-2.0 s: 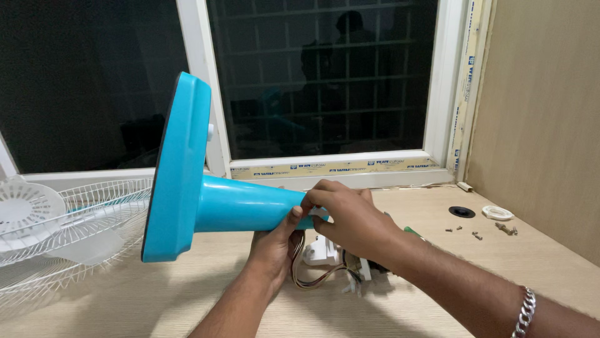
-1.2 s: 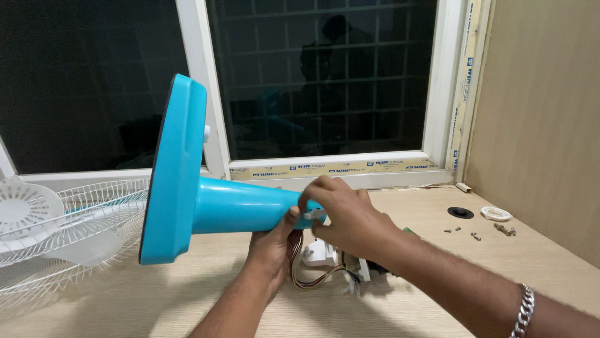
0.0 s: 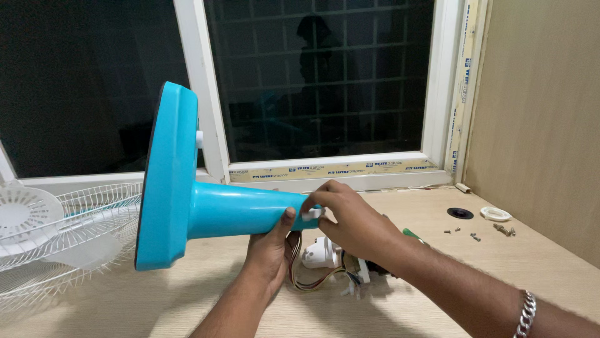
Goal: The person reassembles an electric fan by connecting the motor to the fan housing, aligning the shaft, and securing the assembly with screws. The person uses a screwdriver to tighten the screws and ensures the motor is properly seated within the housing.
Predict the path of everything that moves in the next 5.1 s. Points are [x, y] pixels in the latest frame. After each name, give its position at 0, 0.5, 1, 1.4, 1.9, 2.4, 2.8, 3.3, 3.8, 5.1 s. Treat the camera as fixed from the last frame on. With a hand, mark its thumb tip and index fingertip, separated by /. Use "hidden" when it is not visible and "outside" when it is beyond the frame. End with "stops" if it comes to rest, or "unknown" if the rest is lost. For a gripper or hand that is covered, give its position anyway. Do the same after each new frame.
turquoise fan base with neck: [199, 202] [200, 200] [206, 199] [200, 201] [197, 201] [199, 199] [197, 199] [192, 190] [188, 193] [201, 205]
fan motor with white bracket: [361, 264] [361, 264] [361, 264] [361, 264] [361, 264] [361, 264] [361, 264] [361, 264] [361, 264] [377, 251]
white wing knob: [312, 214] [313, 211] [318, 213] [311, 216] [311, 213] [314, 212] [311, 209] [302, 205] [305, 205] [291, 209]
left hand: [293, 209]/[279, 203] [293, 210]/[280, 194] [299, 212]/[281, 197] [295, 211]/[277, 197] [291, 210]/[275, 195] [292, 209]/[281, 201] [291, 207]/[279, 196] [285, 202]/[278, 190] [283, 204]/[277, 191] [274, 209]/[272, 211]
right hand: [317, 224]/[306, 212] [311, 223]/[311, 208] [307, 222]/[323, 207] [314, 208]/[324, 192] [316, 209]/[315, 194] [304, 213]/[301, 199] [301, 214]/[309, 193] [297, 200]/[308, 201] [307, 216]/[300, 205] [345, 247]/[345, 219]

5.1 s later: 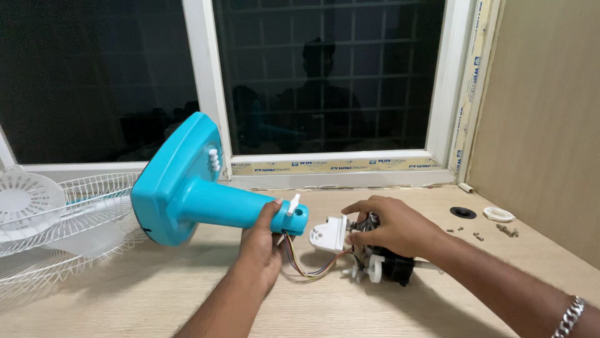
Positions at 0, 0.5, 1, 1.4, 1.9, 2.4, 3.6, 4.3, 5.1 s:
turquoise fan base with neck: [203, 198] [211, 199] [228, 195] [228, 196] [229, 191] [231, 191] [228, 194] [230, 186] [229, 186]
fan motor with white bracket: [380, 247] [387, 248] [387, 248] [385, 247] [387, 249] [387, 253] [385, 253] [394, 245] [394, 245]
white wing knob: [293, 204] [308, 210] [325, 218] [325, 215] [330, 213] stops
left hand: [277, 203]/[275, 205] [290, 207]/[288, 211] [309, 210]/[312, 218] [309, 209]/[314, 215] [314, 208]/[313, 210] [315, 209]/[309, 206] stops
right hand: [347, 243]/[347, 215] [354, 235]/[359, 211] [352, 233]/[359, 211] [353, 230]/[358, 207] [344, 233]/[357, 204] [332, 245]/[342, 211] [336, 232]/[348, 210] [435, 175]/[439, 174] [477, 207]/[480, 208]

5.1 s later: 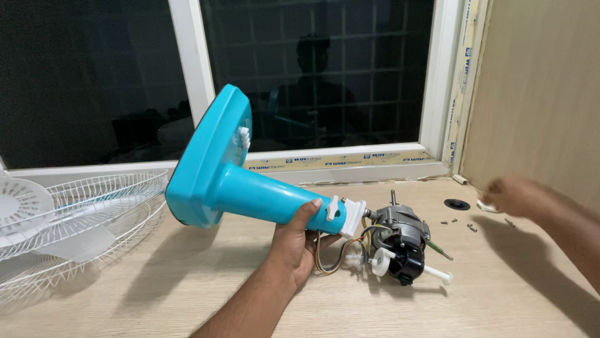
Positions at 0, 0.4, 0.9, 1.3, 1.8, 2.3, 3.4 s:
metal screw: hidden [383, 144] [355, 180] [357, 188] [367, 184] [381, 178] [420, 203]
right hand: [478, 200]/[480, 201] [385, 153]/[373, 154] [360, 187]/[360, 201] [360, 193]/[357, 206] [375, 193]/[376, 187] [383, 187]/[381, 203] [426, 208]/[423, 208]

